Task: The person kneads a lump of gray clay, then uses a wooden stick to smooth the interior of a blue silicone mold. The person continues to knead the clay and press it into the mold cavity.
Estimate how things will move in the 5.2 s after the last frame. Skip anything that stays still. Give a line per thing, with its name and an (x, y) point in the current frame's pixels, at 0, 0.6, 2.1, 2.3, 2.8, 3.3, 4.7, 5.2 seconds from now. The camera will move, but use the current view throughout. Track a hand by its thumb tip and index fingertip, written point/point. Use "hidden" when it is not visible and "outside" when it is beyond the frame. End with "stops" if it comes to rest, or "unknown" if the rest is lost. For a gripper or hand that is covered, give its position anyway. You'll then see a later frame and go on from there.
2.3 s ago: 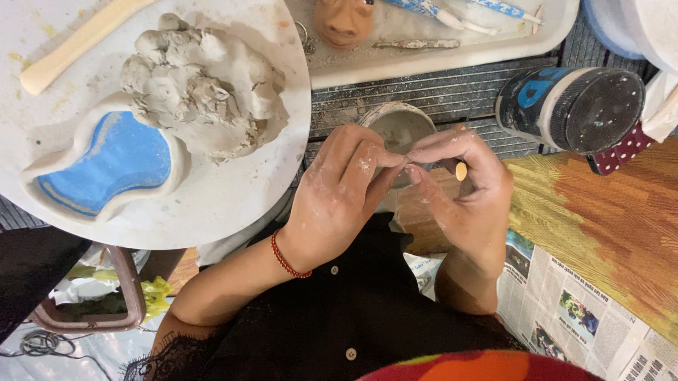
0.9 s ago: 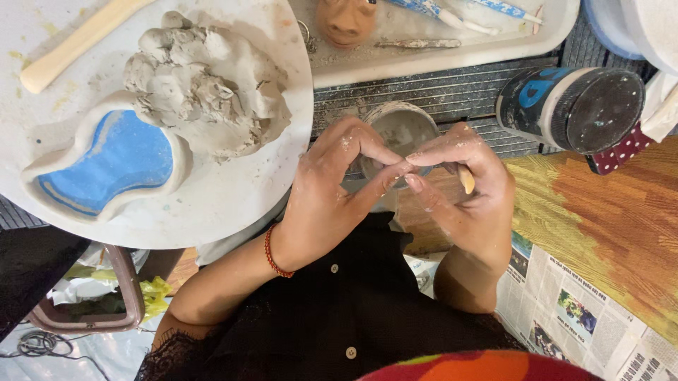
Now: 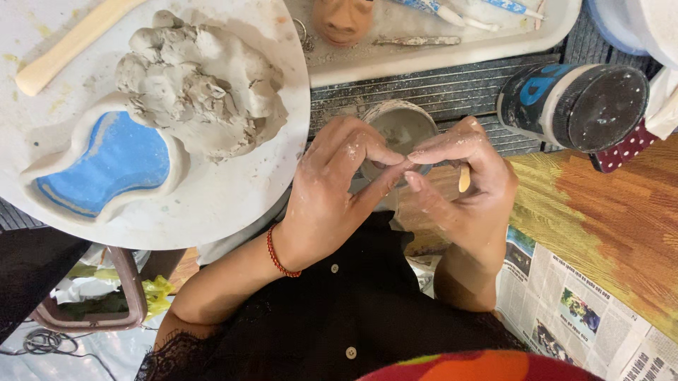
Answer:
wooden sculpting stick: (464, 178) (440, 173) (456, 157) (429, 150) (413, 147) (398, 146) stops
left hand: (398, 171)/(389, 157) (398, 163)/(401, 145) (386, 165)/(397, 129) (381, 163)/(388, 116) (370, 160)/(373, 132) (351, 151)/(348, 114) (362, 159)/(353, 134) (368, 159)/(360, 135)
right hand: (403, 175)/(425, 161) (409, 153)/(422, 143) (485, 161)/(496, 153) (446, 159)/(457, 143) (417, 155)/(438, 136) (435, 162)/(423, 135) (421, 158)/(419, 135) (408, 155)/(423, 135)

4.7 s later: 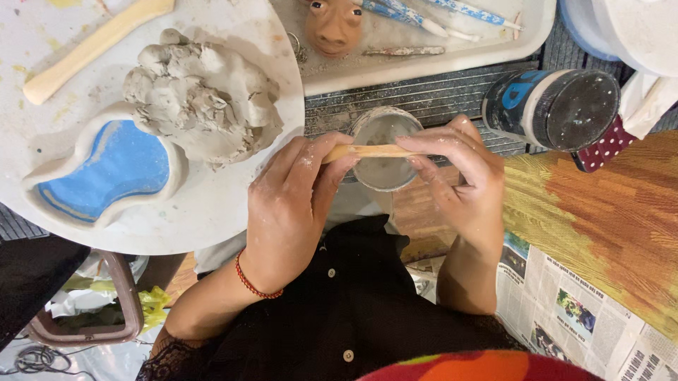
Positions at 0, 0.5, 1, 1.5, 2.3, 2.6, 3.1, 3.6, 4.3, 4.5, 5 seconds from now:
wooden sculpting stick: (383, 151) (382, 149) (378, 149) (376, 146) (382, 148) (386, 148) (397, 148) (402, 150) (397, 151) (386, 152) (382, 150)
left hand: (350, 162)/(341, 138) (356, 162)/(347, 139) (355, 163)/(347, 137) (356, 162)/(352, 141) (361, 163)/(362, 142) (359, 170)/(367, 141) (366, 170)/(378, 135) (372, 171)/(384, 135) (358, 173)/(368, 117) (353, 170)/(357, 126) (356, 175)/(362, 140)
right hand: (408, 160)/(405, 137) (395, 157)/(409, 137) (412, 155)/(412, 137) (392, 150)/(410, 136) (414, 150)/(422, 144) (396, 152)/(434, 135) (381, 159)/(430, 144) (384, 158)/(441, 144) (427, 156)/(431, 133) (425, 156)/(420, 136) (384, 160)/(404, 135)

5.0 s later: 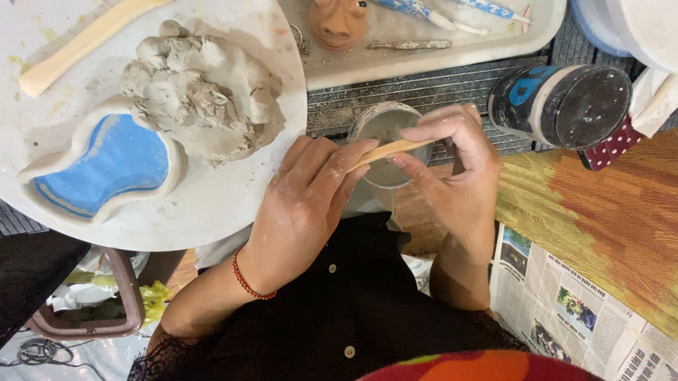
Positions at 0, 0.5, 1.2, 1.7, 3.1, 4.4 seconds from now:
left hand: (361, 175)/(369, 139) (358, 173)/(369, 132) (357, 169)/(362, 146) (350, 171)/(351, 161) (349, 172)/(353, 164) (356, 163)/(359, 135)
right hand: (389, 159)/(411, 135) (400, 155)/(408, 138) (410, 153)/(429, 129) (419, 162)/(427, 143) (410, 153)/(425, 138) (425, 156)/(423, 137)

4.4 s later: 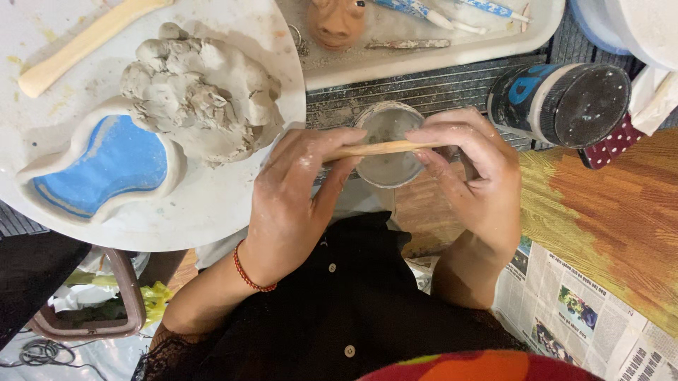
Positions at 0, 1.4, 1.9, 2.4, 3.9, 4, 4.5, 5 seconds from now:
wooden sculpting stick: (386, 147) (406, 154) (389, 140) (392, 135) (464, 174) (463, 175) (444, 152) (398, 221)
lump of gray clay: (200, 95) (200, 95) (200, 95) (200, 95) (200, 95) (200, 95) (200, 95) (215, 127)
left hand: (351, 163)/(352, 134) (377, 180)/(389, 158) (340, 173)/(355, 156) (341, 176)/(356, 156) (390, 191)/(361, 115) (393, 192)/(364, 109) (376, 248)/(381, 221) (245, 206)/outside
right hand: (420, 154)/(418, 135) (395, 161)/(427, 127) (534, 130)/(511, 175) (447, 180)/(486, 167) (502, 176)/(518, 175) (508, 174)/(514, 174) (490, 147)/(489, 145) (395, 226)/(439, 174)

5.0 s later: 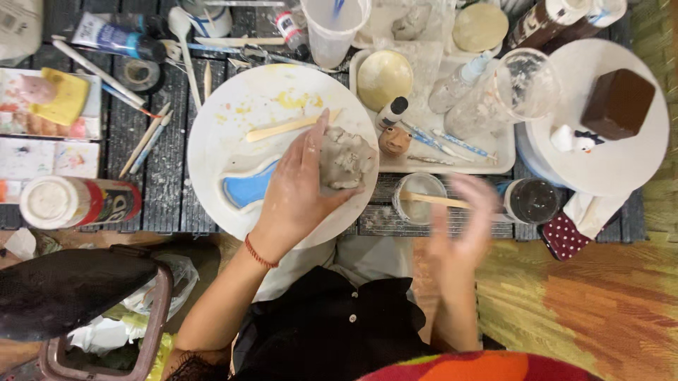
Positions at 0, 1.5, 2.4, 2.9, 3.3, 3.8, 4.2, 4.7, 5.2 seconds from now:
wooden sculpting stick: (436, 200) (430, 263) stops
lump of gray clay: (344, 160) (359, 239) (350, 249) (329, 250) (292, 230) (295, 227) (323, 225) (359, 220) (363, 233)
left hand: (357, 191)/(322, 108) (377, 287)/(314, 187) (282, 242)/(334, 174) (280, 204)/(302, 253) (231, 182)/(274, 236) (243, 195)/(268, 149) (271, 202)/(306, 152) (360, 289)/(328, 174) (368, 269)/(353, 209)
right hand: (436, 199)/(456, 176) (414, 234)/(350, 203) (338, 274)/(336, 223) (319, 288)/(377, 230) (332, 167)/(379, 127) (339, 185)/(367, 148) (320, 268)/(337, 186) (363, 267)/(382, 194) (378, 297)/(410, 180)

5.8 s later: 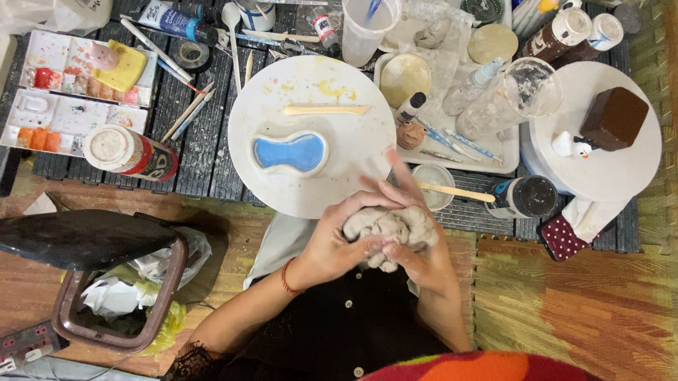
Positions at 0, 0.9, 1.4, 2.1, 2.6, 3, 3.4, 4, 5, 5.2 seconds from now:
lump of gray clay: (388, 231) (378, 236) (375, 224) (392, 229) (406, 225) (379, 229) (389, 224) (420, 226) (368, 199) (388, 231)
left hand: (390, 239)/(394, 205) (360, 215)/(397, 198) (358, 195)/(389, 199) (347, 228)/(331, 145) (382, 211)/(413, 194) (359, 160)/(378, 207) (390, 161)/(400, 187) (395, 236)/(378, 148) (396, 193)/(398, 196) (427, 250)/(420, 227)
right hand: (385, 248)/(381, 193) (391, 230)/(397, 182) (412, 246)/(421, 157) (413, 224)/(386, 200) (417, 218)/(434, 199) (508, 244)/(458, 155) (408, 230)/(405, 153) (490, 236)/(423, 194) (367, 265)/(423, 164) (369, 259)/(377, 178)

